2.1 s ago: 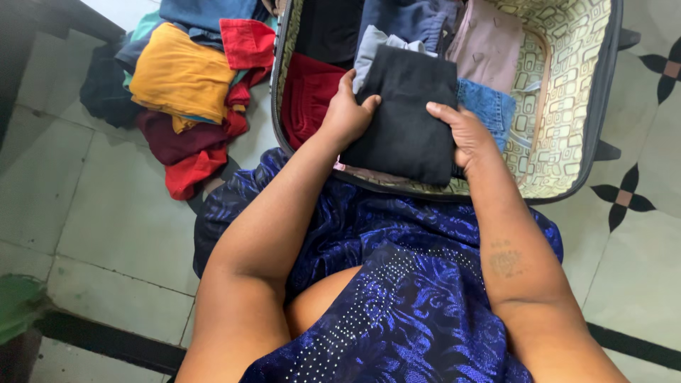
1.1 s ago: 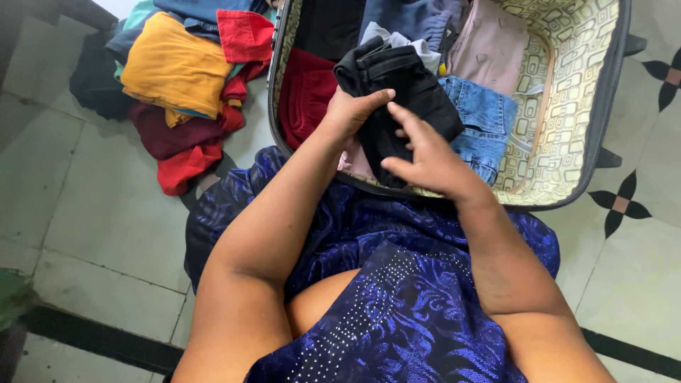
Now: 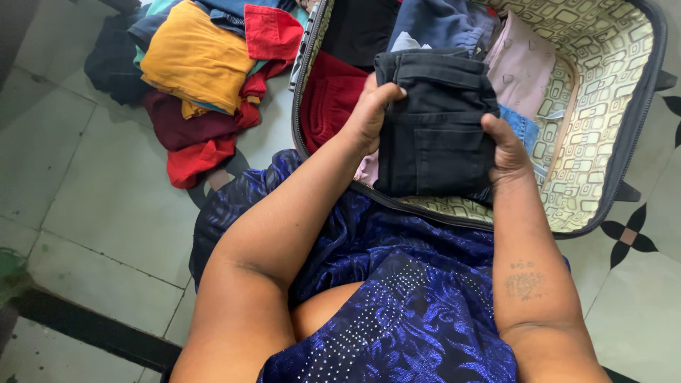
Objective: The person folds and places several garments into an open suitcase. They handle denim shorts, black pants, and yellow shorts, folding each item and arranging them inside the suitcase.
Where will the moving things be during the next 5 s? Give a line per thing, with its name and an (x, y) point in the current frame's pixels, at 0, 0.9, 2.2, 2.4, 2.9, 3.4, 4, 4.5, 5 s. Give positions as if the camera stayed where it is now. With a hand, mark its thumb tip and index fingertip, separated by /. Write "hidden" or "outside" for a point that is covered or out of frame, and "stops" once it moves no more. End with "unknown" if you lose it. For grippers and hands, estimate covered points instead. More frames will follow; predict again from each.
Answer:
black pants: (436, 124) (432, 129) (433, 135) (430, 136) (436, 139) (423, 142) (419, 138) (420, 138) (433, 143)
left hand: (400, 91)/(403, 73) (418, 103)/(396, 47) (420, 131)/(430, 111) (429, 130)/(440, 120) (435, 150)/(437, 132) (434, 127)/(430, 100) (429, 123)/(432, 109) (433, 123)/(422, 111) (437, 137)/(438, 130)
right hand: (484, 121)/(460, 100) (461, 119)/(477, 74) (445, 127)/(461, 95) (444, 123)/(462, 97) (448, 124)/(456, 111) (435, 126)/(444, 116) (440, 121)/(439, 119) (452, 114)/(453, 118) (455, 113)/(455, 121)

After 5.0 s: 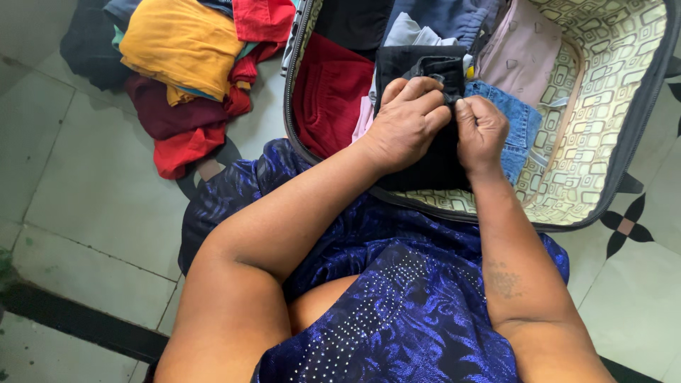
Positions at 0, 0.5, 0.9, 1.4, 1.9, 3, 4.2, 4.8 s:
black pants: (436, 132) (430, 133) (434, 130) (432, 131) (429, 136) (425, 126) (421, 135) (423, 134)
left hand: (440, 126)/(442, 118) (434, 117)/(427, 110) (432, 128)/(439, 114) (440, 120)/(440, 105) (442, 128)/(439, 106) (433, 145)/(437, 119) (431, 129)/(431, 116) (434, 130)/(434, 118)
right hand: (460, 101)/(459, 110) (439, 118)/(457, 83) (448, 120)/(460, 96) (450, 120)/(463, 113) (437, 126)/(475, 88) (446, 132)/(456, 120) (438, 130)/(454, 115) (443, 126)/(451, 117)

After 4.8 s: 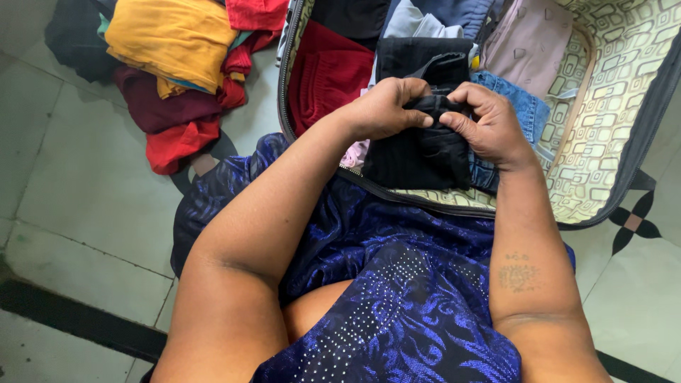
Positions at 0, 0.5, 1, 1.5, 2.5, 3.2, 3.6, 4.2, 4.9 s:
black pants: (419, 128) (426, 118) (427, 116) (422, 124) (421, 125) (423, 121) (424, 121) (422, 124) (425, 130)
left hand: (431, 124)/(430, 111) (403, 91)/(411, 57) (397, 80)/(400, 47) (420, 106)/(430, 51) (420, 113)/(421, 78) (425, 102)/(416, 66) (417, 80)/(411, 68) (425, 109)/(421, 87) (435, 122)/(437, 91)
right hand: (440, 119)/(448, 111) (479, 122)/(483, 100) (491, 111)/(484, 84) (448, 105)/(467, 90) (426, 124)/(452, 129) (458, 98)/(459, 97) (489, 87)/(481, 84) (460, 112)/(462, 99) (463, 103)/(451, 101)

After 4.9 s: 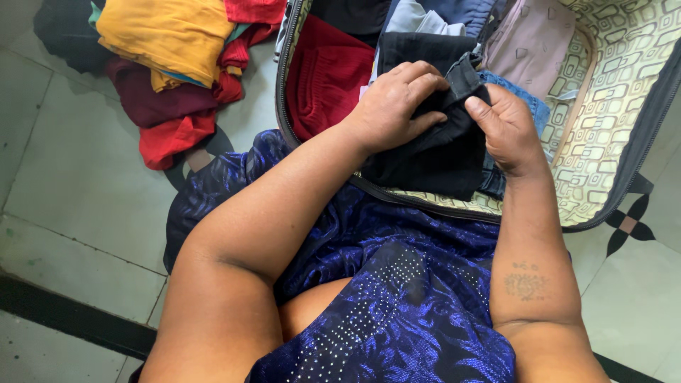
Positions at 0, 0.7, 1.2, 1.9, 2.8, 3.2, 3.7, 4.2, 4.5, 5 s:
black pants: (430, 128) (433, 126) (432, 129) (431, 122) (435, 121) (432, 118) (432, 118) (431, 118) (432, 120) (445, 111)
left hand: (441, 120)/(444, 87) (436, 102)/(430, 90) (432, 105)/(425, 98) (430, 109)/(425, 101) (441, 88)/(442, 77) (436, 78)/(433, 78) (435, 75)/(432, 80) (436, 74)/(436, 77) (420, 52)/(416, 53) (430, 89)/(417, 39)
right hand: (469, 101)/(457, 99) (454, 111)/(447, 101) (441, 99)/(447, 88) (447, 87)/(451, 80) (463, 92)/(457, 94) (457, 90)/(452, 93) (453, 91)/(453, 96) (452, 85)/(454, 88) (529, 53)/(532, 43) (494, 90)/(518, 48)

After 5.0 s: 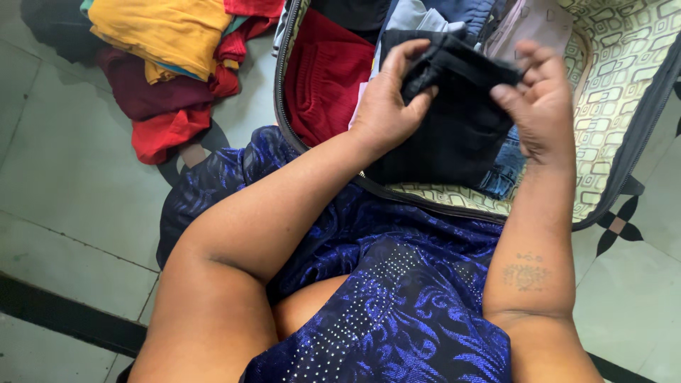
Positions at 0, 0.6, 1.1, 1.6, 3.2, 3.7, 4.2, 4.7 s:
black pants: (445, 112) (429, 106) (446, 121) (435, 113) (531, 54) (520, 52) (514, 53) (506, 55)
left hand: (431, 90)/(419, 41) (410, 80)/(369, 44) (425, 117)/(440, 65) (434, 95)/(409, 66) (542, 1)/outside (517, 16)/outside (531, 35)/outside (525, 36)/(533, 1)
right hand: (492, 92)/(516, 53) (466, 90)/(488, 75) (459, 116)/(481, 76) (449, 107)/(482, 75) (562, 46)/(584, 33) (538, 56)/(573, 39) (531, 32)/(553, 6) (521, 32)/(533, 11)

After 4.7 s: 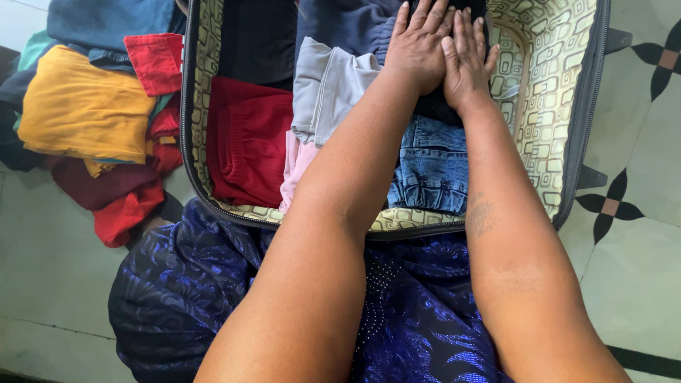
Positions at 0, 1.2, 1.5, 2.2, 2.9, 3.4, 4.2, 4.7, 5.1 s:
black pants: (443, 64) outside stops
yellow shorts with blue trim: (85, 109) (85, 109) (85, 109) (85, 109) (117, 110) (116, 110) (113, 112) (248, 69) (344, 66)
left hand: (450, 45)/(452, 6) (393, 45)/(384, 2) (308, 58)/(285, 11) (157, 58)/(152, 41) (70, 118)/(79, 125) unknown
right hand: (447, 41)/(459, 13) (380, 44)/(383, 8) (282, 66)/(277, 20) (138, 127)/(99, 73) (151, 138)/(145, 129) (154, 147)/(134, 112) (160, 67)/(137, 83) (253, 75)/(231, 38) (378, 74)/(363, 51)

